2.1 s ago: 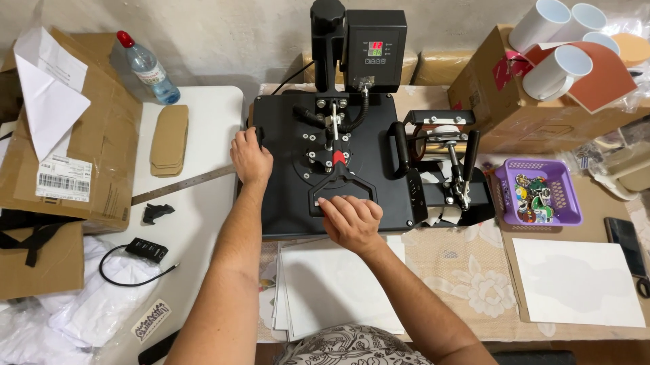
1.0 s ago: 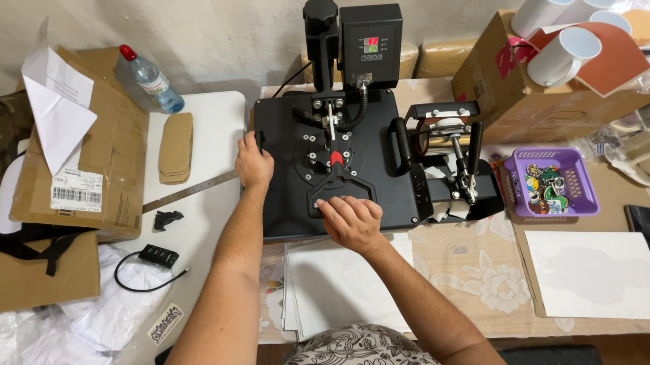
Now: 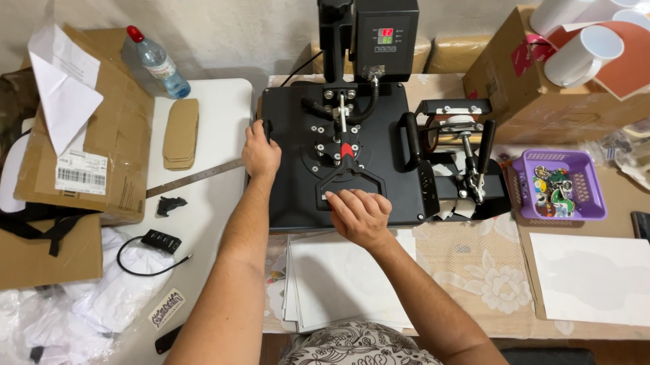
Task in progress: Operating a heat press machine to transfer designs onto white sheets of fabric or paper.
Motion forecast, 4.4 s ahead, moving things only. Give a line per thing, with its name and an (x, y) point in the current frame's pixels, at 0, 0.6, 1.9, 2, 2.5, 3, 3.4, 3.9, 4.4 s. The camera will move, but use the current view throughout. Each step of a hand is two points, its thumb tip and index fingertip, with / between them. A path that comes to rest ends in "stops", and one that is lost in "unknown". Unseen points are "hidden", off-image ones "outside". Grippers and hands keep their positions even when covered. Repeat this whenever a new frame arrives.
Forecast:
right hand: (337, 205)/(328, 193) (336, 204)/(330, 194) (335, 204)/(330, 195) (335, 204)/(330, 195) (334, 205)/(330, 195) (333, 207)/(330, 195) (320, 221)/(329, 195) (327, 216)/(340, 195) (327, 203)/(351, 186)

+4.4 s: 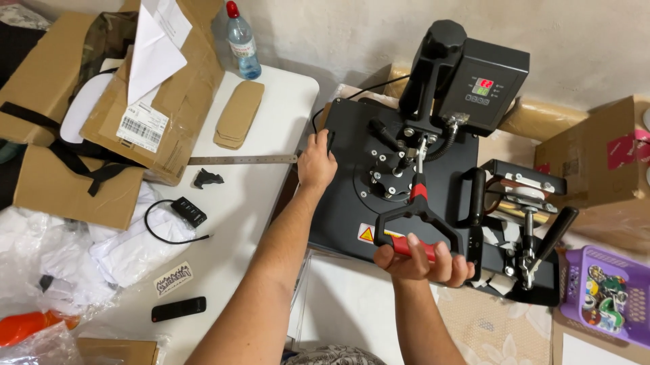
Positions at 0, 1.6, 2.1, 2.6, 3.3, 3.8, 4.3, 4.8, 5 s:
black heat press upper platen: (393, 182) (396, 182) (391, 181) (392, 179) (345, 153) (327, 124) (325, 101) stops
black and red press lever handle: (418, 218) hidden (452, 80) (452, 80) hidden hidden hidden hidden hidden
left hand: (327, 152)/(325, 132) (329, 149)/(328, 127) (330, 147)/(325, 124) (300, 219)/(288, 202) (340, 235)/(340, 219) (323, 178)/(333, 167) (300, 144)/(310, 134) (291, 126)/(305, 123) (295, 132)/(304, 123)

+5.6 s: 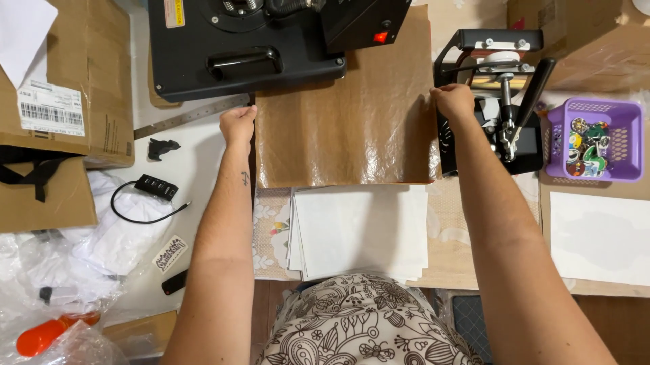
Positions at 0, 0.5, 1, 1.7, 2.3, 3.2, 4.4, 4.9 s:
brown teflon sheet: (347, 109) (346, 107) (348, 117) (383, 196) (413, 202) (399, 171) (367, 220) (367, 220)
left hand: (256, 106)/(253, 108) (259, 104)/(255, 106) (254, 114)/(248, 116) (216, 204)/(217, 198) (204, 242)/(204, 238) (242, 247)/(240, 242) (276, 155)/(271, 150) (259, 124)/(262, 127)
right hand: (432, 88)/(437, 88) (434, 87)/(436, 87) (455, 90)/(453, 92) (570, 230)/(555, 200) (632, 221)/(626, 220) (579, 217)/(583, 224) (431, 109)/(417, 114) (407, 71)/(391, 86)

